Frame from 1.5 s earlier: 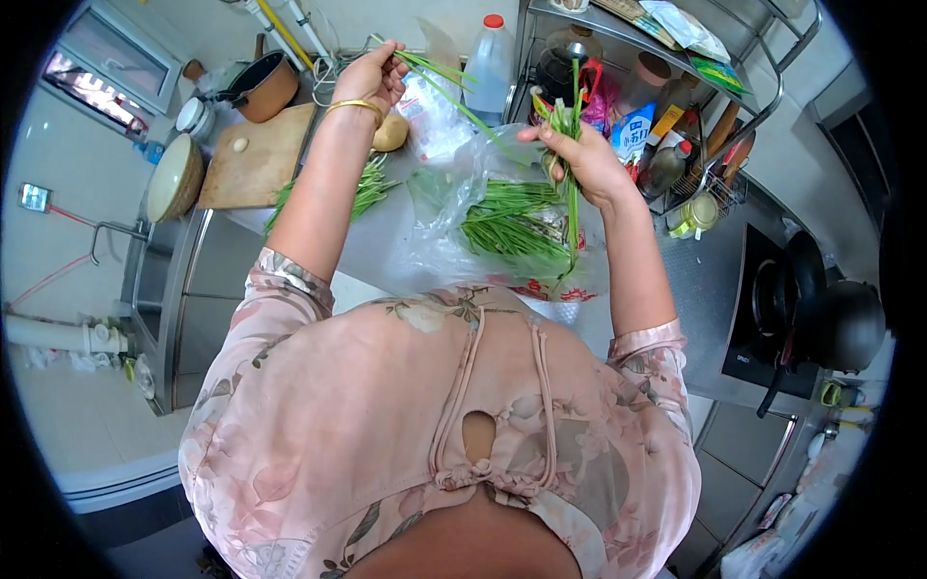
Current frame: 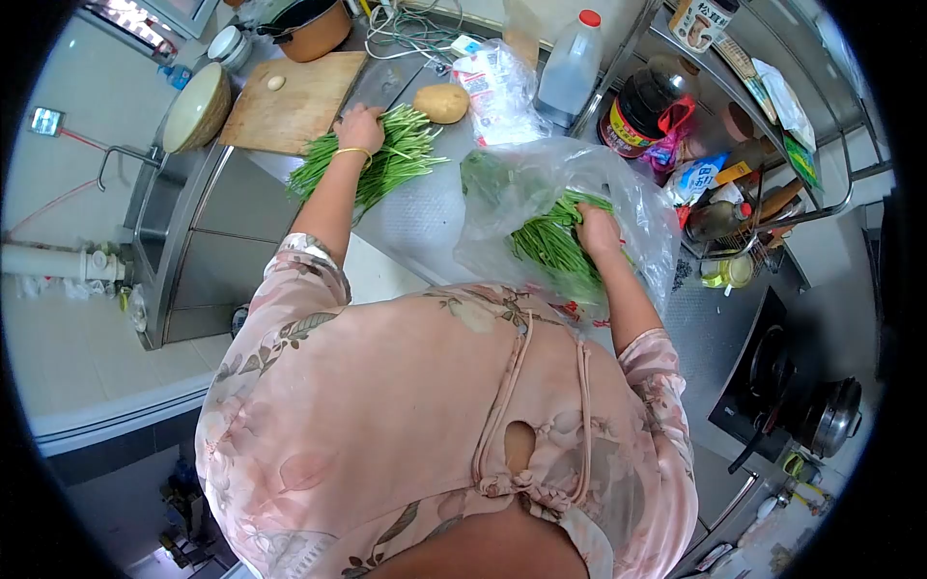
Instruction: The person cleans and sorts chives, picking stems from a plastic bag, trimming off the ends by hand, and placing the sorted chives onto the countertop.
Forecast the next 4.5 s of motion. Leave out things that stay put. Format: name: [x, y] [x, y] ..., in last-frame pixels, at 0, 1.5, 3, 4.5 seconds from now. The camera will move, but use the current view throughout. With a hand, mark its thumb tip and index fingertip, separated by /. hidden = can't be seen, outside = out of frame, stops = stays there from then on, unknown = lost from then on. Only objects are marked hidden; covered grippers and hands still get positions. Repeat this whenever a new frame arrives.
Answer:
bunch of chive trimmings: [582, 220] [723, 171] [622, 171] [644, 173]
green chive stem: hidden [608, 193] [554, 96] [551, 45]
left hand: [377, 120]/[381, 112] [640, 183]/[634, 186] [535, 7]/[536, 14] outside/[523, 8]
right hand: [582, 225]/[580, 210] [698, 154]/[697, 153] [582, 188]/[588, 175] [619, 166]/[612, 169]

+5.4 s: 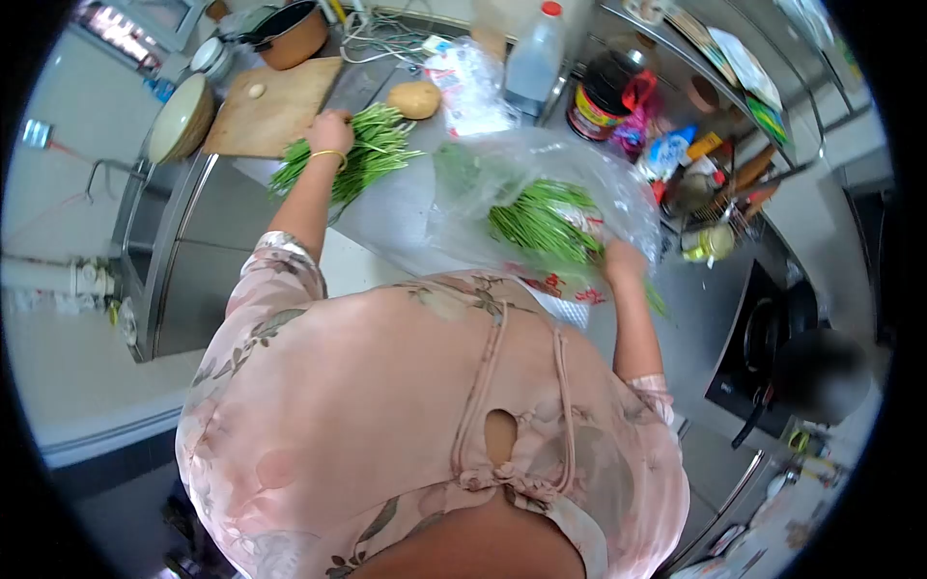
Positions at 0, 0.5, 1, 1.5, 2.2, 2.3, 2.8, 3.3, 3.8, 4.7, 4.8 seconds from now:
bunch of chive trimmings: [616, 263] [627, 267] [686, 225] [698, 289] [685, 182] [666, 158] [734, 176] [739, 204] [706, 144] [681, 110] [701, 124]
green chive stem: hidden hidden hidden hidden [594, 164] [595, 166] [602, 156] [600, 140] [599, 146] [595, 136] [579, 101]
left hand: [343, 127]/[347, 118] [403, 89]/[400, 76] [584, 227]/[590, 222] [565, 235]/[569, 232] [584, 178]/[580, 174] [591, 182]/[586, 175] [596, 160]/[587, 162] [593, 143]/[586, 151] [608, 148]/[612, 161] [623, 92]/[624, 107] [596, 42]/[602, 56]
right hand: [610, 257]/[611, 255] [617, 260]/[621, 257] [663, 219]/[657, 221] [687, 281]/[677, 281] [650, 184]/[669, 157] [636, 168]/[657, 136] [739, 152]/[728, 147] [757, 171]/[744, 174] [704, 112]/[687, 106] [660, 87]/[651, 89] [687, 99]/[676, 100]

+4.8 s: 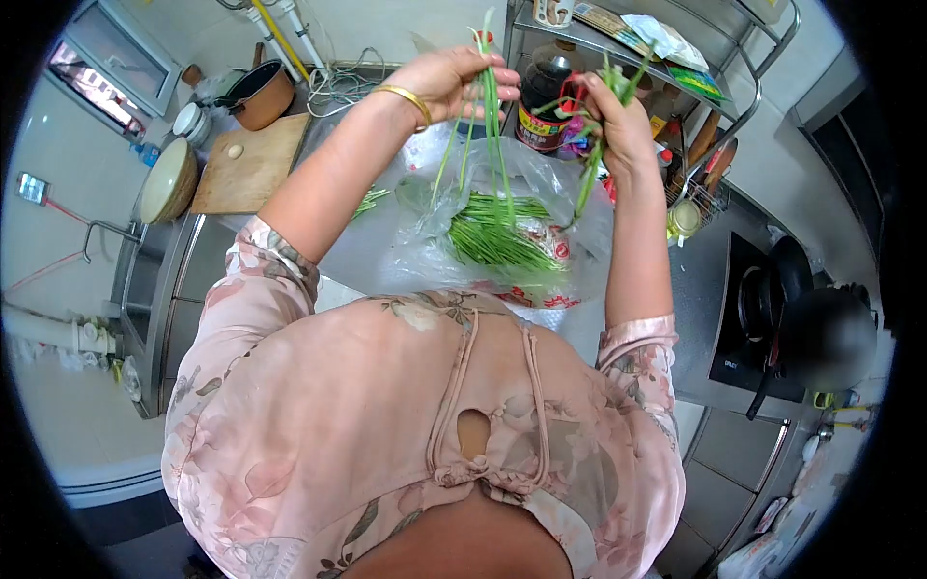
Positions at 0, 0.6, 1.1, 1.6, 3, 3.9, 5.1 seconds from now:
bunch of chive trimmings: [608, 98] [500, 126] [500, 116] [469, 117] [536, 131] [525, 170] [521, 220]
green chive stem: [491, 109] [467, 68] [449, 53] [458, 55] [457, 72] [417, 69] [313, 174]
left hand: [493, 54]/[504, 66] [453, 23]/[463, 30] [426, 20]/[434, 23] [426, 22]/[432, 22] [417, 31]/[429, 33] [363, 32]/[371, 32] [324, 158]/[321, 147]
right hand: [587, 80]/[581, 85] [477, 140]/[488, 135] [475, 122]/[478, 114] [449, 121]/[450, 125] [525, 134]/[527, 123] [506, 174]/[502, 173] [515, 224]/[516, 218]

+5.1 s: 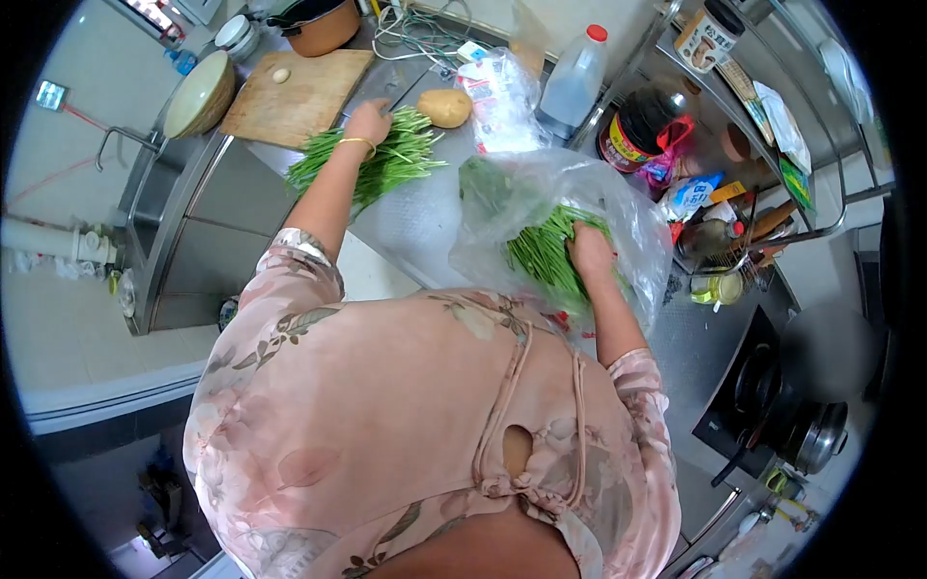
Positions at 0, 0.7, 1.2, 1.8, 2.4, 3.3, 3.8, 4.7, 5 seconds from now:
bunch of chive trimmings: [582, 239] [682, 265] [724, 224] [668, 222] [675, 252] [655, 154] [674, 210] [646, 250] [683, 249]
green chive stem: hidden [613, 248] [642, 197] [626, 175] [603, 145] [609, 182] [600, 128] [574, 98] [533, 101]
left hand: [388, 114]/[386, 100] [610, 261]/[627, 245] [659, 156]/[660, 161] [641, 113]/[630, 119] [602, 82]/[599, 92] [635, 125]/[620, 131] [587, 48]/[587, 62] [533, 22]/[534, 34] [537, 44]/[533, 51]
right hand: [575, 242]/[577, 235] [655, 264]/[651, 259] [695, 211]/[695, 207] [636, 228]/[633, 226] [654, 241]/[649, 245] [631, 163]/[645, 146] [656, 203]/[654, 196] [620, 240]/[620, 245] [667, 230]/[659, 233]

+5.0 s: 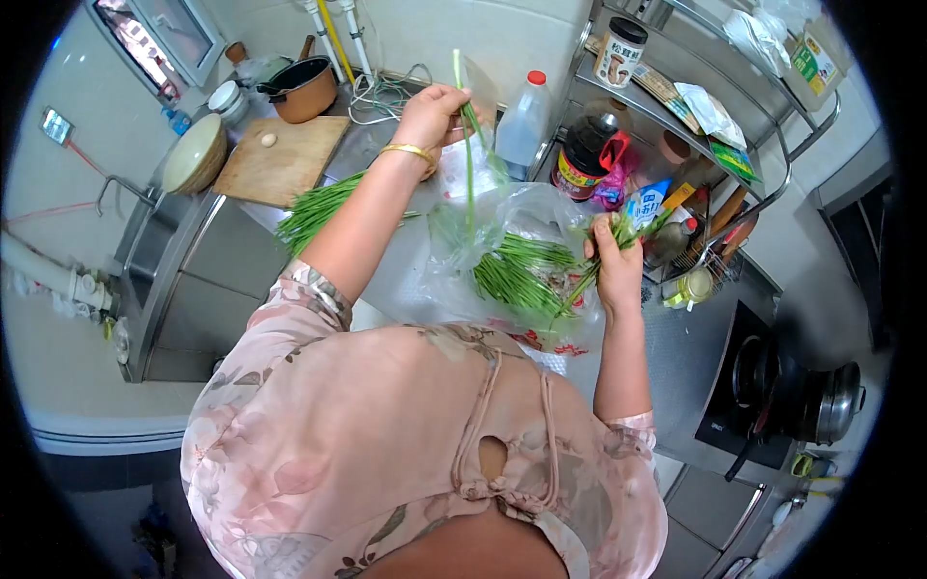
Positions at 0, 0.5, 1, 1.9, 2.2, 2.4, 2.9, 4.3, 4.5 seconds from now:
bunch of chive trimmings: [617, 236] [592, 286] [561, 282] [626, 259] [642, 240] [586, 234] [649, 236] [548, 217] [563, 215]
green chive stem: [469, 138] [350, 164] [360, 186] hidden hidden hidden hidden hidden hidden
green chive stem: hidden hidden hidden [560, 252] [560, 232] [552, 225] [508, 230] [519, 199] [519, 188]
left hand: [467, 91]/[465, 97] [365, 159]/[367, 154] [379, 178]/[374, 161] [554, 258]/[555, 255] [565, 240]/[559, 245] [550, 236]/[546, 230] [546, 213]/[542, 222] [518, 142]/[521, 148] [511, 137]/[513, 144]
right hand: [598, 222]/[593, 227] [576, 291]/[568, 285] [556, 279]/[560, 275] [603, 253]/[602, 263] [619, 229]/[614, 220] [579, 244]/[585, 220] [646, 209]/[643, 211] [523, 214]/[524, 214] [535, 211]/[534, 213]

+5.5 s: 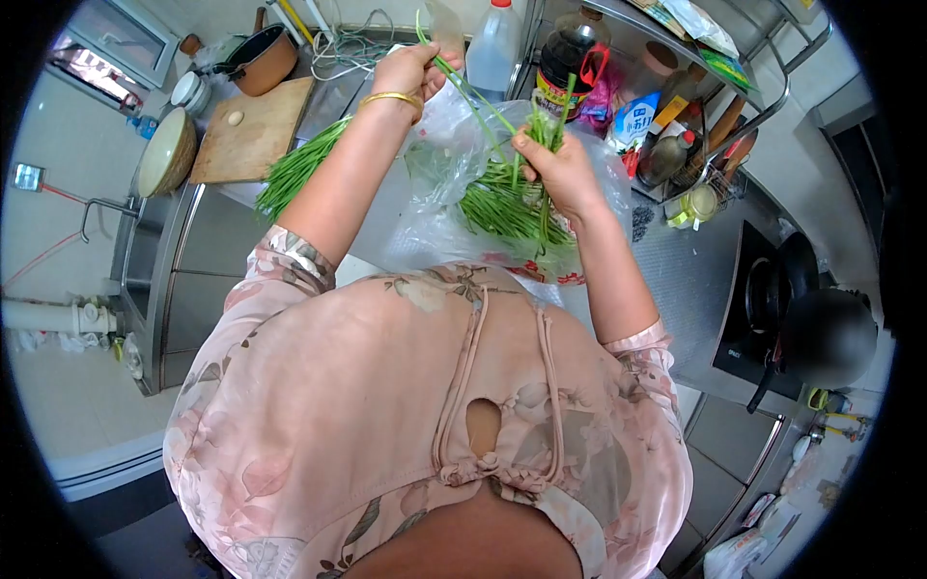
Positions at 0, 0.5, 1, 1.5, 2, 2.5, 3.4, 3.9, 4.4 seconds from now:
bunch of chive trimmings: [545, 142] [620, 176] [590, 228] [572, 234] [581, 250] [586, 214] [618, 179] [608, 169] [568, 178]
green chive stem: [465, 90] [426, 98] [305, 108] [308, 146] hidden hidden hidden hidden hidden
green chive stem: hidden hidden hidden hidden hidden [533, 190] [541, 183] [533, 143] [523, 132]
left hand: [434, 43]/[443, 50] [383, 60]/[394, 64] [317, 100]/[316, 98] [318, 138]/[320, 131] [361, 110]/[358, 99] [526, 193]/[538, 182] [550, 179]/[545, 186] [528, 120]/[529, 127] [504, 94]/[507, 99]
right hand: [514, 139]/[516, 142] [603, 165]/[597, 172] [578, 232]/[580, 229] [565, 236]/[572, 226] [575, 246]/[580, 236] [564, 218]/[565, 224] [597, 171]/[594, 186] [587, 159]/[582, 172] [542, 174]/[534, 184]

